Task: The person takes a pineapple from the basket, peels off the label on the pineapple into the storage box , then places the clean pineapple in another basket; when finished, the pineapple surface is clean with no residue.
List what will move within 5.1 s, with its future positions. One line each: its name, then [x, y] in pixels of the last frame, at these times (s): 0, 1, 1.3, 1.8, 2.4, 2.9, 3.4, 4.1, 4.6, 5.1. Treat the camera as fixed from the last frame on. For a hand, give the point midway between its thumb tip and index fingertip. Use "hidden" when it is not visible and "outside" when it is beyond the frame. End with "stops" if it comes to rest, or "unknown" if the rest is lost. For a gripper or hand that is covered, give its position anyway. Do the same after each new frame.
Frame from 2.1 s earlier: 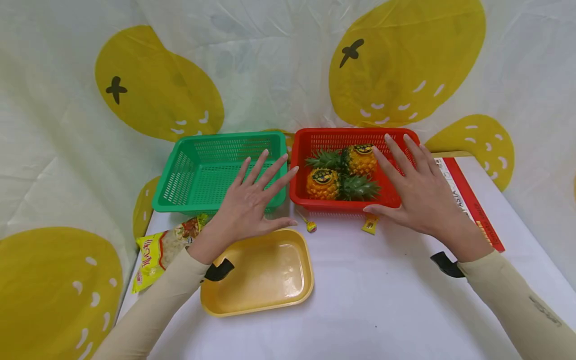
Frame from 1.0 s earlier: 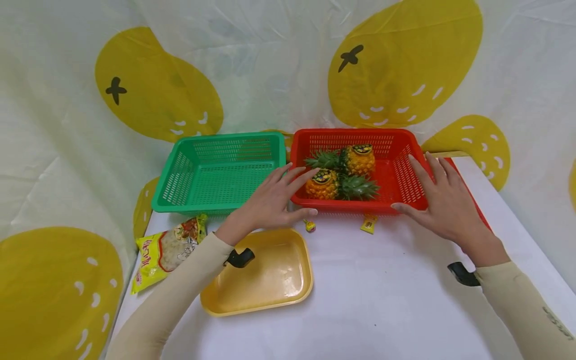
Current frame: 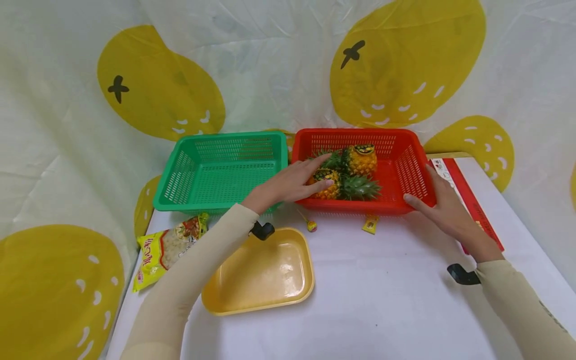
small pineapple with green crown: [337, 185] [337, 185] [337, 185] [338, 186] [338, 186] [339, 185] [341, 185] [345, 179] [337, 169] [336, 168]
black and gold pineapple label: [324, 175] [324, 175] [324, 175] hidden hidden [329, 179] [331, 177] [334, 170] [321, 162] [319, 161]
left hand: [338, 168] [341, 179] [342, 182] [341, 183] [339, 184] [340, 185] [342, 184] [345, 176] [335, 168] [333, 169]

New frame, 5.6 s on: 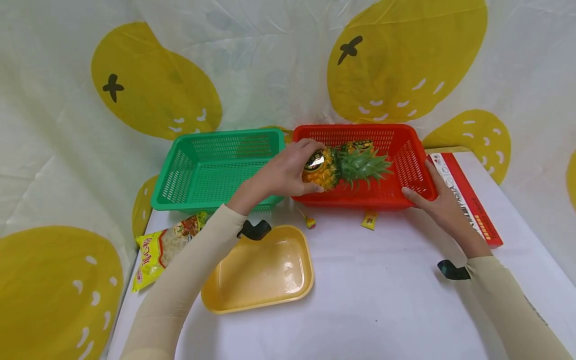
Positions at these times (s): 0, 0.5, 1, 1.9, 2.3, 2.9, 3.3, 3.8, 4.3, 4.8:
small pineapple with green crown: [334, 168] [339, 176] [353, 193] [368, 233] [369, 242] [368, 247] [370, 253] [372, 256] stops
black and gold pineapple label: [314, 161] [318, 169] [331, 185] [347, 220] [350, 230] [352, 235] [358, 240] [362, 243] stops
left hand: [331, 169] [335, 177] [346, 193] [363, 231] [365, 242] [365, 244] [370, 250] [372, 253] stops

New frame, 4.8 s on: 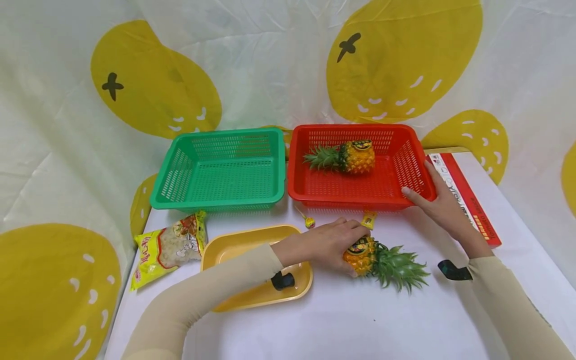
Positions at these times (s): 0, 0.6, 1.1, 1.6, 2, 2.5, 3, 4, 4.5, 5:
left hand: [370, 255] [371, 255] [370, 254] [370, 256] [371, 256] [370, 256] [369, 257] [368, 254] [368, 242] [367, 244]
right hand: [425, 176] [433, 168] [402, 193] [378, 231] [375, 240] [375, 246] [374, 256] stops

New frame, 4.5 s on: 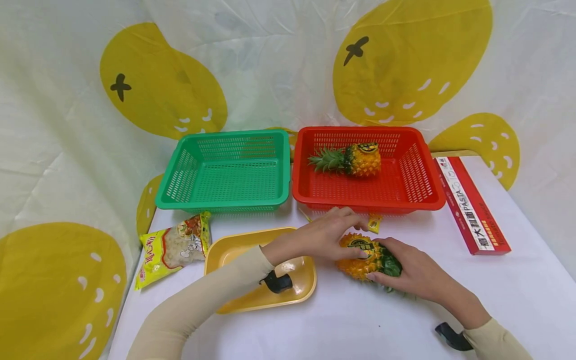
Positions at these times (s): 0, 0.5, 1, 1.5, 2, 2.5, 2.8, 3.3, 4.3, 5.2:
black and gold pineapple label: [360, 245] [362, 247] [363, 248] [361, 250] [358, 248] [346, 243] [327, 240] [300, 244] [294, 263] [294, 266]
left hand: [373, 246] [372, 248] [371, 249] [369, 244] [365, 242] [353, 237] [333, 233] [306, 238] [299, 258] [297, 260]

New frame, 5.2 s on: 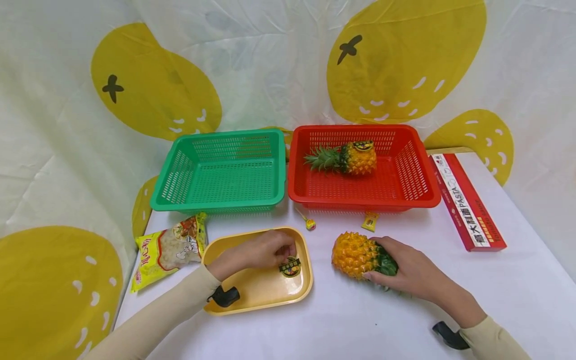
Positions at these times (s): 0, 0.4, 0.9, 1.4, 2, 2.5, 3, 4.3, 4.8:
left hand: [293, 260] [290, 261] [291, 260] [300, 256] [328, 244] [349, 243] [371, 245] [373, 260] [374, 261]

